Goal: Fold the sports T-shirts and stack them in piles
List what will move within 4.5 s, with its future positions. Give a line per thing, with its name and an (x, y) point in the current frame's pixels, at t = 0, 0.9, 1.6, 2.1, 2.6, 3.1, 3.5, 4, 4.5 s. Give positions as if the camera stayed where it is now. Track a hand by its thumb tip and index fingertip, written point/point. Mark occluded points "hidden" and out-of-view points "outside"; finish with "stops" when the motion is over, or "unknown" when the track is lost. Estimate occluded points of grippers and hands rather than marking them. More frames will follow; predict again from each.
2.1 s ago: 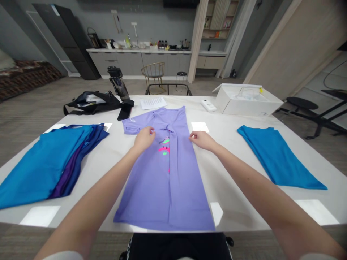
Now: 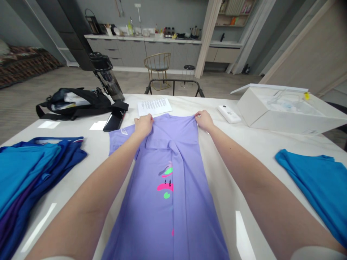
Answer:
lavender sports T-shirt: (167, 186) (168, 186) (168, 186) (171, 187) (170, 186) (174, 183) (174, 185) (173, 195) (178, 214)
left hand: (152, 120)/(152, 120) (114, 135)/(110, 134) (143, 98)/(141, 103) (164, 121)/(168, 117) (167, 117)/(167, 119) (161, 114)/(161, 110) (176, 128)/(172, 129) (179, 150)/(181, 143) (154, 207)/(154, 192)
right hand: (196, 117)/(195, 116) (158, 119)/(156, 117) (168, 112)/(167, 112) (192, 128)/(195, 131) (194, 139)/(198, 140) (196, 125)/(194, 123) (184, 132)/(182, 123) (201, 137)/(194, 135) (197, 195)/(194, 191)

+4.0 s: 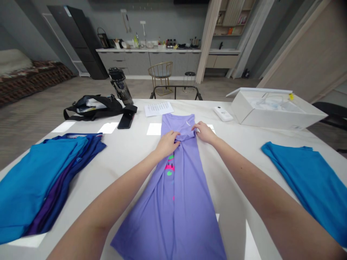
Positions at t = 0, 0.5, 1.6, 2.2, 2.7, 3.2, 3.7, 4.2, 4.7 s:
lavender sports T-shirt: (175, 178) (178, 187) (178, 222) (183, 213) (183, 217) (184, 216) (184, 220) (185, 200) (184, 184)
left hand: (179, 141)/(180, 136) (160, 180)/(159, 171) outside outside outside outside outside (174, 196)/(171, 190) (172, 157)/(173, 156)
right hand: (197, 132)/(192, 131) (192, 172)/(190, 170) outside/(150, 243) outside outside outside outside (187, 252)/(184, 246) (183, 159)/(181, 154)

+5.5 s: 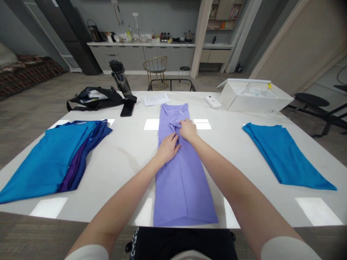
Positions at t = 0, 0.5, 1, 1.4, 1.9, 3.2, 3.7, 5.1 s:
lavender sports T-shirt: (181, 157) (182, 158) (181, 160) (181, 161) (182, 159) (182, 166) (184, 169) (180, 141)
left hand: (180, 146)/(179, 138) (183, 149)/(179, 138) (176, 131)/(174, 125) (180, 134)/(179, 133) (183, 145)/(182, 135) (178, 212)/(187, 203) (155, 223)/(165, 218) (163, 138)/(162, 139)
right hand: (182, 126)/(180, 123) (192, 122)/(190, 123) (185, 126)/(183, 126) (186, 127)/(184, 126) (183, 132)/(181, 128) (194, 203)/(188, 191) (219, 214)/(209, 207) (198, 138)/(199, 140)

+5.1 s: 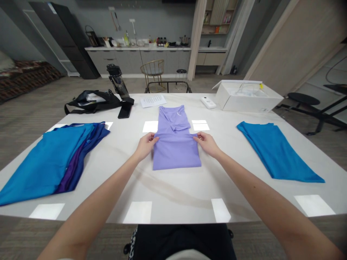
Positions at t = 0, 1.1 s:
lavender sports T-shirt: (176, 141) (174, 127)
left hand: (159, 138)/(158, 138) (159, 104)/(159, 102)
right hand: (193, 137)/(195, 139) (182, 103)/(183, 104)

